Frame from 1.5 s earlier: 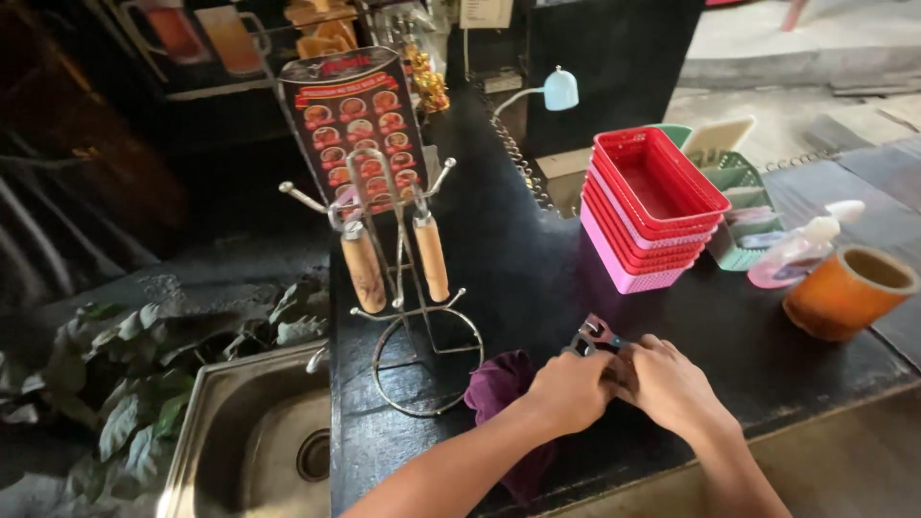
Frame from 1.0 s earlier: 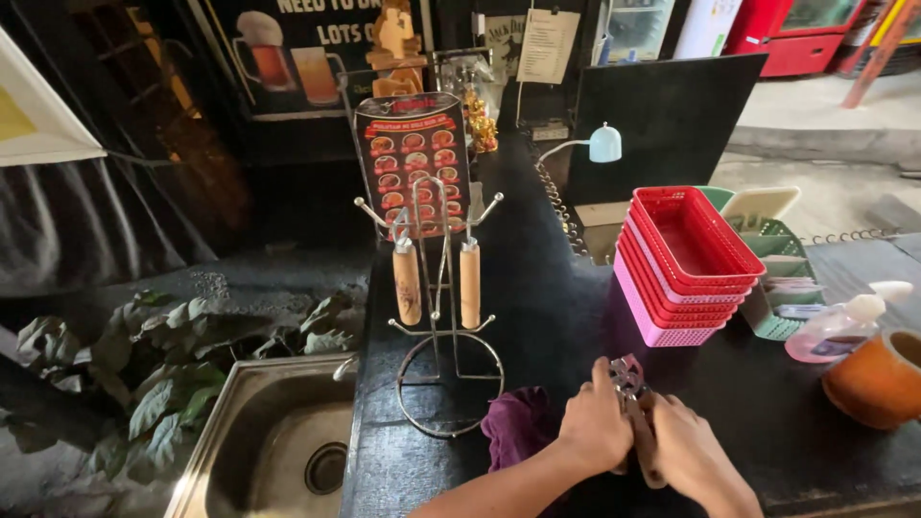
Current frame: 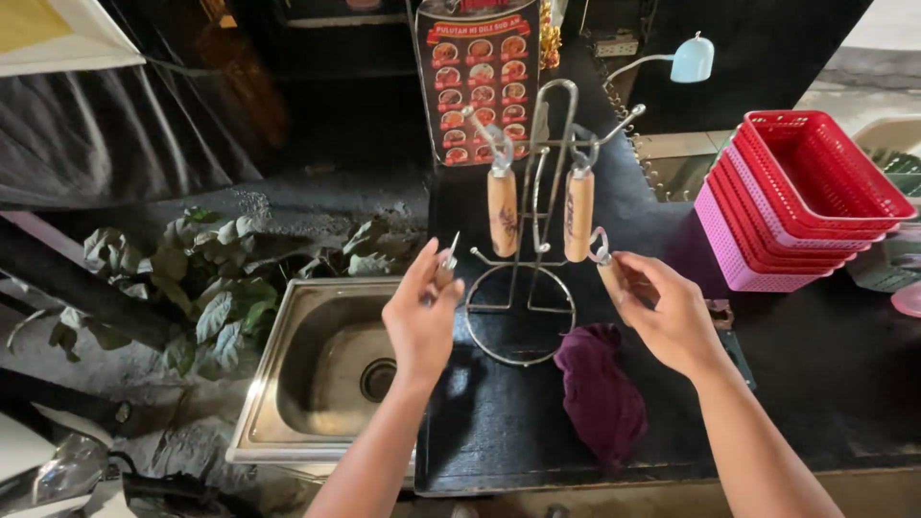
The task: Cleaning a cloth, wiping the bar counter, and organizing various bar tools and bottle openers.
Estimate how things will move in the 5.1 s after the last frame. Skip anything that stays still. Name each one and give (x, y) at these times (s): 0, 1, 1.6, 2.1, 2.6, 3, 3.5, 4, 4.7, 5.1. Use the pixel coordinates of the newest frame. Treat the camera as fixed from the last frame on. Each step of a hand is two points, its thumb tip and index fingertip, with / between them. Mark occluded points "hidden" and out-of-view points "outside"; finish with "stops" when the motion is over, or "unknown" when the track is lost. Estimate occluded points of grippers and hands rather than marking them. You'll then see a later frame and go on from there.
wooden-handled bottle opener: (439, 276) (470, 290) (488, 286) (488, 286) (488, 286) (488, 286) (488, 286) (488, 286) (489, 277) (457, 212)
wooden-handled bottle opener: (614, 276) (563, 288) stops
blue-handled can opener: (731, 345) (724, 338) (704, 307) (520, 247) (526, 267) (532, 270) (516, 262) (516, 262) (514, 246) (478, 173)
metal wire hanging rack: (535, 230) (535, 230) (535, 230) (535, 230) (535, 230) (535, 230) (535, 230) (521, 219) (522, 197) (483, 139)
purple cloth: (600, 394) (600, 394) (600, 394) (600, 394) (600, 394) (600, 394) (571, 384) (610, 351) (579, 284) (527, 207)
left hand: (462, 285)/(437, 243) (490, 309)/(465, 259) (490, 301)/(480, 287) (522, 269)/(536, 261) (520, 287)/(529, 283) (509, 270)/(515, 264) (462, 287)/(455, 271) (482, 270)/(483, 253) (472, 231)/(476, 229) (447, 170)/(452, 170)
right hand: (622, 294)/(620, 257) (716, 368)/(744, 355) (727, 326)/(723, 314) (524, 321)/(543, 289) (508, 337)/(529, 304) (526, 327)/(539, 286) (578, 331)/(579, 298) (609, 349)/(596, 314) (553, 245)/(549, 237) (511, 170)/(515, 169)

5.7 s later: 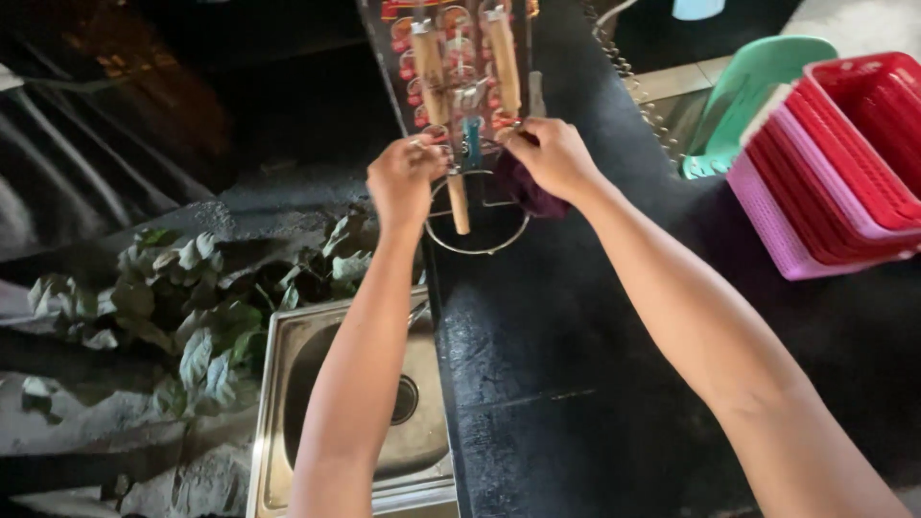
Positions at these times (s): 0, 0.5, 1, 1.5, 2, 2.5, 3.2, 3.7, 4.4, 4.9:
blue-handled can opener: (471, 134) (464, 155) stops
metal wire hanging rack: (468, 108) (461, 136) stops
purple cloth: (530, 190) (487, 321) outside outside outside (867, 392) (553, 361) (640, 369) (813, 368) (591, 302)
orange bamboo cup: hidden hidden outside outside outside (812, 329) (476, 297) (508, 296) (490, 273) (491, 265)
left hand: (430, 150)/(427, 143) (468, 211)/(460, 196) (581, 260)/(582, 248) outside outside (811, 382)/(775, 300) (471, 329)/(442, 271) (568, 334)/(519, 277) (502, 296)/(453, 230) (503, 288)/(455, 222)
right hand: (505, 142)/(510, 137) (524, 370)/(512, 341) outside outside outside (820, 365)/(811, 322) (512, 325)/(501, 277) (614, 359)/(597, 283) (756, 352)/(733, 308) (533, 276)/(500, 242)

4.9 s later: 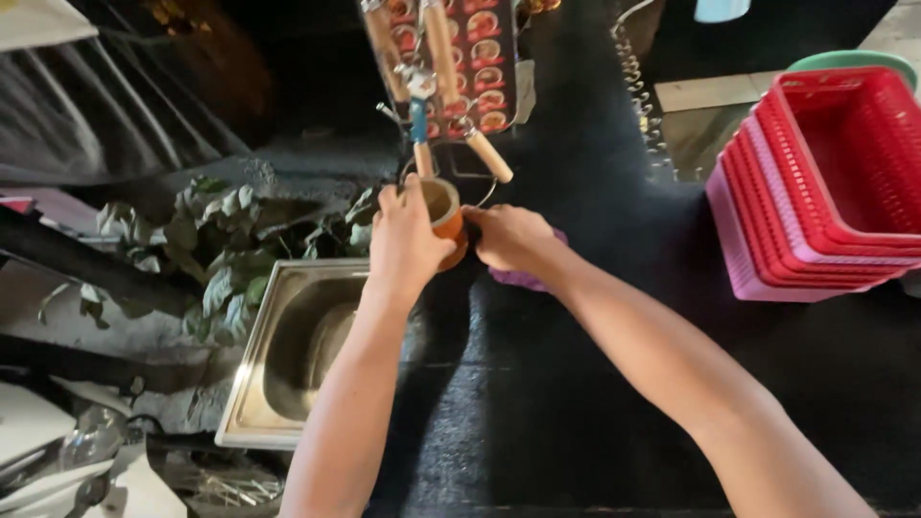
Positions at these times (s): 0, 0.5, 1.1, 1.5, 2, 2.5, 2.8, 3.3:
purple cloth: (525, 273) (669, 286) outside outside (767, 339) (487, 313) (478, 304) (840, 287)
pink spray bottle: outside outside outside outside (689, 292) (429, 277) (422, 272) (489, 265)
left hand: (447, 247)/(408, 176) (622, 324)/(594, 154) outside outside (668, 315)/(678, 261) (418, 290)/(416, 253) (409, 290)/(396, 245) (720, 273)/(709, 195)
right hand: (482, 243)/(461, 207) (619, 311)/(674, 185) outside outside (717, 322)/(717, 275) (449, 296)/(457, 261) (453, 293)/(459, 244) (794, 263)/(840, 207)

